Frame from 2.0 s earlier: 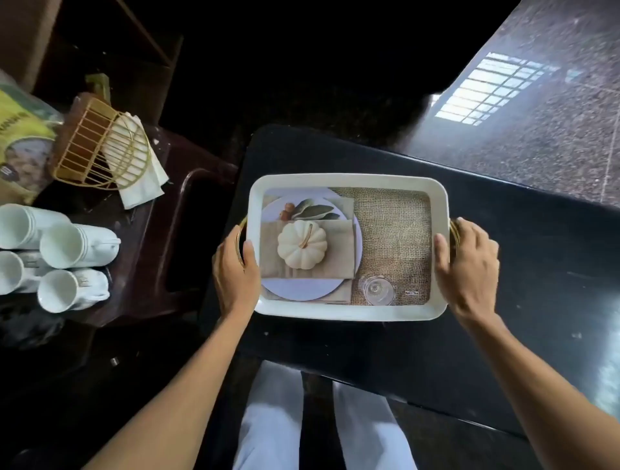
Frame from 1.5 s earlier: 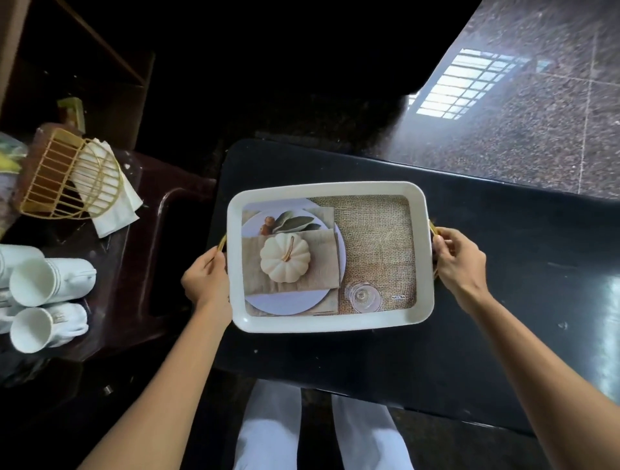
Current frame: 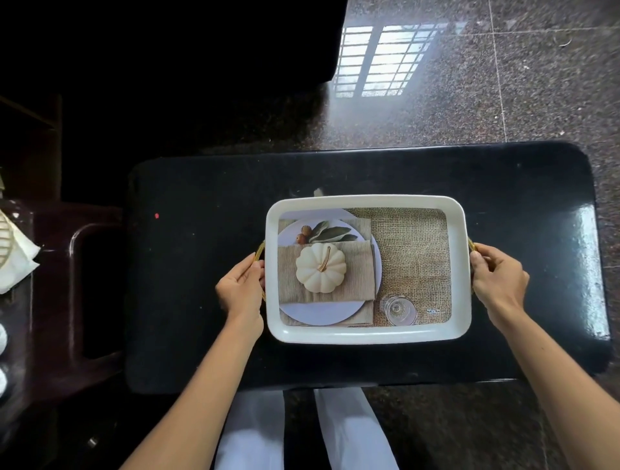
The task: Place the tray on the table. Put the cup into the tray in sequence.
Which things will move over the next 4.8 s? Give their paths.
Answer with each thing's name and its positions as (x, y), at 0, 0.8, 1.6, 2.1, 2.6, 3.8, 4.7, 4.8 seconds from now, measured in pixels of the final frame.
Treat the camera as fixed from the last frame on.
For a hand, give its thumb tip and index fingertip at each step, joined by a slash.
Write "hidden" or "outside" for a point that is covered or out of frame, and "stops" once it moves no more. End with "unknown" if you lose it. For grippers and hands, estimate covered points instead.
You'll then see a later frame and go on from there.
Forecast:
small white cup: outside outside outside outside outside (296, 312) (293, 317) (293, 317)
left hand: (255, 265)/(251, 257) (169, 315)/(175, 302) outside outside outside (277, 312)/(278, 300) (239, 316)/(249, 313) (209, 320)/(221, 311)
right hand: (475, 253)/(470, 245) (331, 278)/(344, 258) outside outside outside (325, 320)/(319, 307) (319, 328)/(316, 301) (310, 329)/(308, 299)

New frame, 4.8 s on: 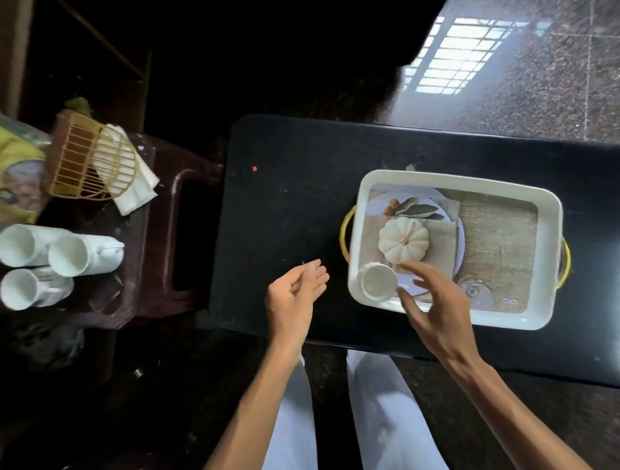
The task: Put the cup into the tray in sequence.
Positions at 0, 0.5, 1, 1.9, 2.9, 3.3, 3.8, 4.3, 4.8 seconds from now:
large white mug: (84, 255) (84, 255) (84, 255) (127, 254) (446, 279) (441, 287) (439, 289) (437, 292) (432, 292)
left hand: (310, 267)/(317, 261) (70, 304)/(79, 290) (40, 284)/(34, 269) (81, 269)/(85, 250) (425, 277)/(422, 265) (425, 292)/(418, 278) (425, 295)/(416, 270) (425, 293)/(419, 268) (314, 279)/(323, 273)
right hand: (400, 291)/(403, 263) (205, 272)/(199, 251) (113, 252)/(106, 232) (149, 254)/(146, 243) (473, 296)/(475, 273) (467, 300)/(466, 284) (463, 303)/(461, 286) (460, 304)/(458, 288) (442, 305)/(443, 258)

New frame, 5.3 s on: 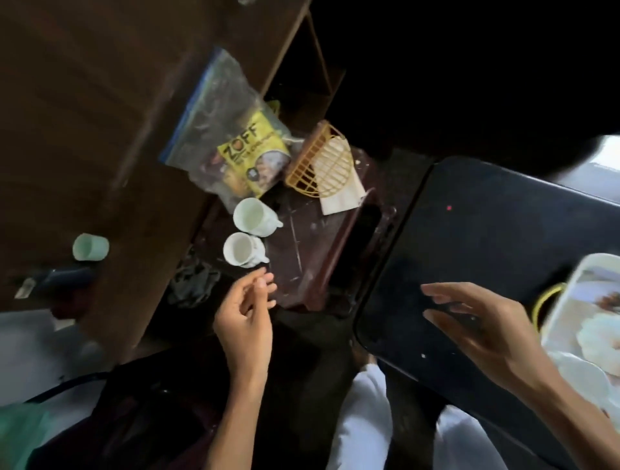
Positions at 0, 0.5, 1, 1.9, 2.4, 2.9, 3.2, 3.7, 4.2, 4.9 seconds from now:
small white cup: (243, 250) (243, 250) (248, 250) outside outside (612, 340) (611, 339) (609, 341) hidden hidden
left hand: (257, 279)/(265, 270) (214, 252)/(220, 245) (226, 251)/(238, 257) (581, 313)/(584, 303) (588, 324)/(589, 314) (575, 327)/(572, 319) (575, 325)/(572, 318) (576, 325)/(572, 317) (457, 286)/(475, 275) (220, 229)/(223, 221)
right hand: (427, 318)/(421, 293) (269, 271)/(269, 256) (276, 262)/(268, 254) outside outside outside outside outside (580, 331)/(587, 294) (281, 236)/(283, 219)

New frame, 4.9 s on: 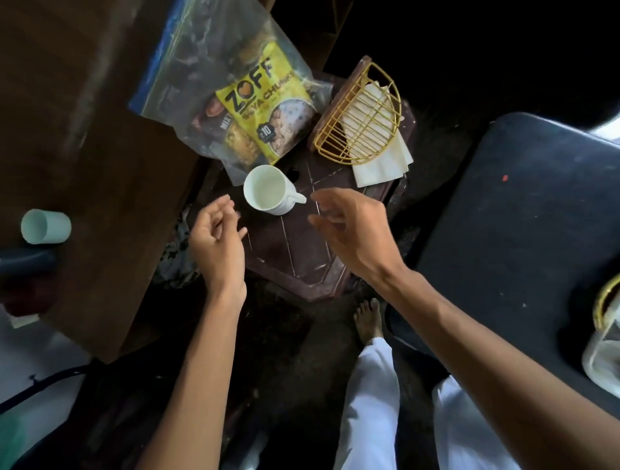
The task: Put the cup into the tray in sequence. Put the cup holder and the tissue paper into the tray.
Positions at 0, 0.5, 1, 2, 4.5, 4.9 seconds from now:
large white mug: (269, 190) (270, 191) (331, 216) outside hidden hidden
left hand: (228, 208)/(230, 197) (237, 200)/(246, 190) (298, 216)/(307, 208) outside (533, 326)/(553, 319) (372, 162)/(363, 121)
right hand: (314, 217)/(314, 195) (296, 202)/(298, 194) (372, 229)/(371, 223) outside outside (448, 206)/(454, 175)

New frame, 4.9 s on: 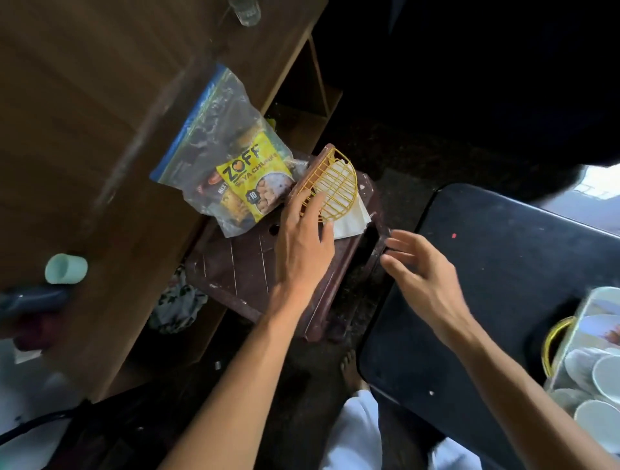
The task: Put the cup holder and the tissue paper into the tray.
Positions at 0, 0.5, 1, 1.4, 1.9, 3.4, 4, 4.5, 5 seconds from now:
gold wire holder with wooden base: (326, 183) (333, 182) (311, 179) (351, 235) outside outside outside outside outside
left hand: (327, 221)/(321, 191) (341, 218)/(324, 167) (328, 197)/(293, 158) (360, 249)/(341, 214) outside outside outside outside (321, 245)/(327, 237)
right hand: (385, 257)/(392, 232) (349, 237)/(357, 209) (344, 217)/(353, 196) (381, 217)/(369, 208) outside outside outside outside (460, 268)/(455, 254)

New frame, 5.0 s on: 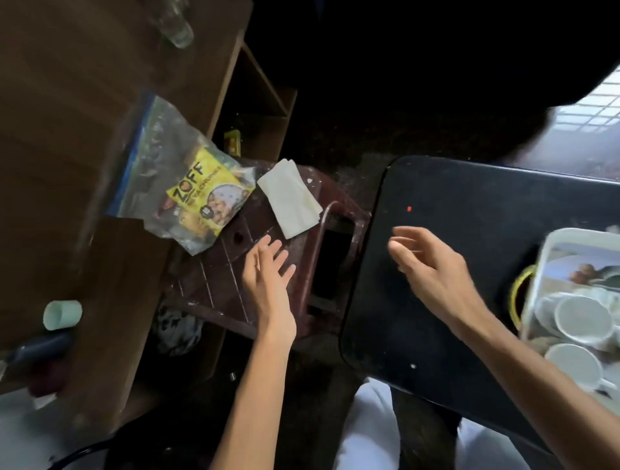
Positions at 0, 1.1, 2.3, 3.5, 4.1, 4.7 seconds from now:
white folded tissue paper: (290, 199) (303, 203) outside outside outside hidden
left hand: (263, 247)/(272, 237) (275, 212)/(280, 209) (615, 343)/outside outside outside outside
right hand: (393, 242)/(391, 228) (309, 213)/(307, 212) outside outside outside outside

